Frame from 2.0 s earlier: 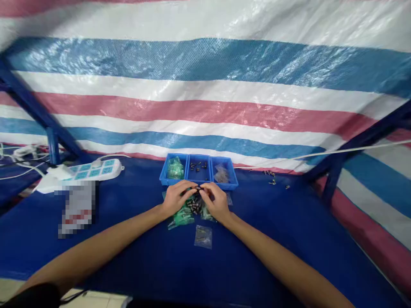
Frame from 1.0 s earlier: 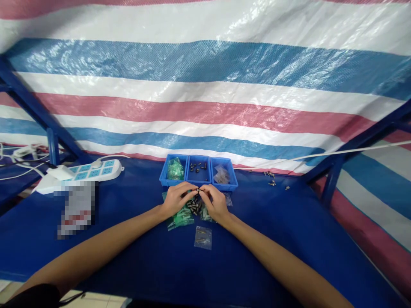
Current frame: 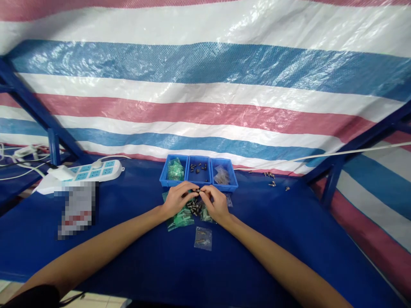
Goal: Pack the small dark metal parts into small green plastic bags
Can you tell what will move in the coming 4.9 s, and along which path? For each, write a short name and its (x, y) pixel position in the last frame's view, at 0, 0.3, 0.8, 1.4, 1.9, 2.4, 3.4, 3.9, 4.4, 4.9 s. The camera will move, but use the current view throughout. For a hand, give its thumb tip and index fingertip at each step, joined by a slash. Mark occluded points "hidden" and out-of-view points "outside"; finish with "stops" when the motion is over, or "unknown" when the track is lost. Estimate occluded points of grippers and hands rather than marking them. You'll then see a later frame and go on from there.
clear bag of brownish parts: (204, 239) (204, 239) (204, 239) (204, 239) (204, 239) (204, 239) (201, 239) (199, 189) stops
left hand: (197, 194)/(198, 188) (197, 195)/(199, 190) (197, 196)/(199, 192) (194, 190)/(196, 190) (194, 191)/(196, 192) (194, 193)/(194, 197) (191, 189)/(193, 195) (195, 190)/(197, 189) stops
right hand: (202, 193)/(200, 192) (203, 191)/(201, 195) (202, 192)/(200, 197) (205, 191)/(201, 190) (205, 192)/(201, 188) (199, 197)/(197, 192) (203, 243)/(208, 231) (199, 190)/(201, 193) stops

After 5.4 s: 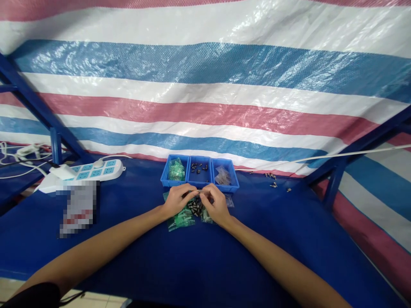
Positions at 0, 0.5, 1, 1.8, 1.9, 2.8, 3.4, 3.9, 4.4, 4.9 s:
clear bag of brownish parts: (200, 192) (199, 192) (198, 194) (198, 194) (198, 194) (199, 192) (198, 192) (200, 190) (220, 173) (222, 176)
right hand: (202, 194)/(203, 197) (201, 194)/(200, 196) (202, 193)/(200, 195) (202, 197)/(199, 195) (202, 195)/(200, 195) (204, 193)/(200, 190) (203, 193)/(200, 194) (205, 191)/(204, 193) (219, 182)/(218, 185) (212, 207)/(215, 205)

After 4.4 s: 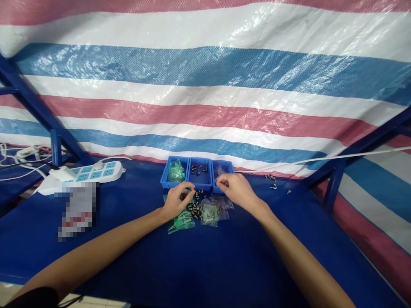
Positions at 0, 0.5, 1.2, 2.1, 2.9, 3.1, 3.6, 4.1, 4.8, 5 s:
bag of pale green parts: (209, 214) (209, 212) (200, 190) (199, 195) (199, 192) stops
right hand: (219, 184)/(218, 187) (212, 209)/(215, 207) (204, 195)/(201, 196) (206, 195)/(206, 200) (205, 194)/(202, 194) (203, 195)/(201, 194) (204, 195)/(201, 197) stops

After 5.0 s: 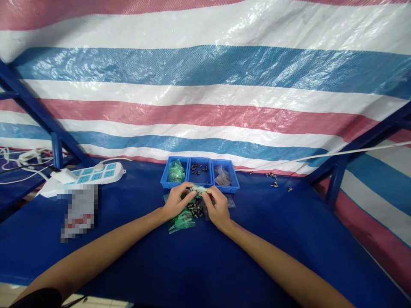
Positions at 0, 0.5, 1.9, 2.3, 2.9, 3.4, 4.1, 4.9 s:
left hand: (195, 192)/(196, 189) (194, 190)/(195, 193) (195, 191)/(195, 193) (200, 196)/(197, 197) (199, 195)/(198, 196) (195, 190)/(196, 196) (197, 192)/(193, 198) (199, 195)/(194, 203)

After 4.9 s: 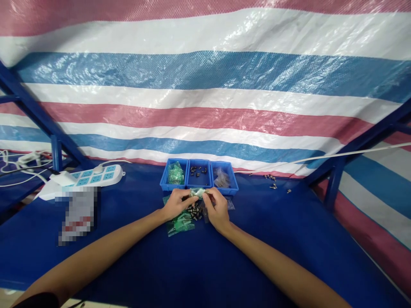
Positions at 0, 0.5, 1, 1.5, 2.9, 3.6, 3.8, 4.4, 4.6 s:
left hand: (198, 197)/(193, 205) (193, 191)/(194, 197) (195, 194)/(195, 196) (196, 195)/(194, 201) (195, 195)/(194, 199) (196, 196)/(196, 195) (196, 195)/(196, 194) (197, 196)/(196, 195) (197, 195)/(194, 198)

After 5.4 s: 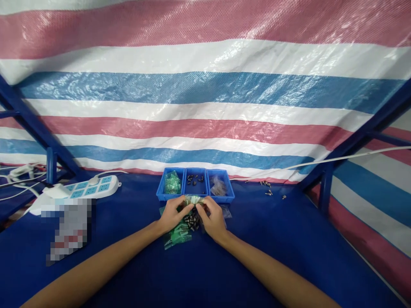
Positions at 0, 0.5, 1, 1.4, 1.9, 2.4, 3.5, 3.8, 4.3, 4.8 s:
bag of pale green parts: (193, 200) (192, 200) (193, 201) (174, 175) (171, 181) stops
left hand: (193, 204)/(190, 206) (192, 203)/(192, 205) (192, 201)/(191, 198) (175, 175)/(175, 172) (186, 195)/(188, 194) (185, 197)/(186, 196) (189, 201)/(191, 199) (189, 201)/(191, 200) (189, 201)/(191, 200) (192, 203)/(192, 200)
right hand: (198, 204)/(198, 209) (197, 205)/(195, 206) (197, 205)/(196, 205) (201, 203)/(196, 202) (204, 199)/(199, 199) (198, 210)/(195, 208) (202, 202)/(200, 204) (201, 204)/(201, 208) (202, 202)/(200, 197) (199, 202)/(198, 199)

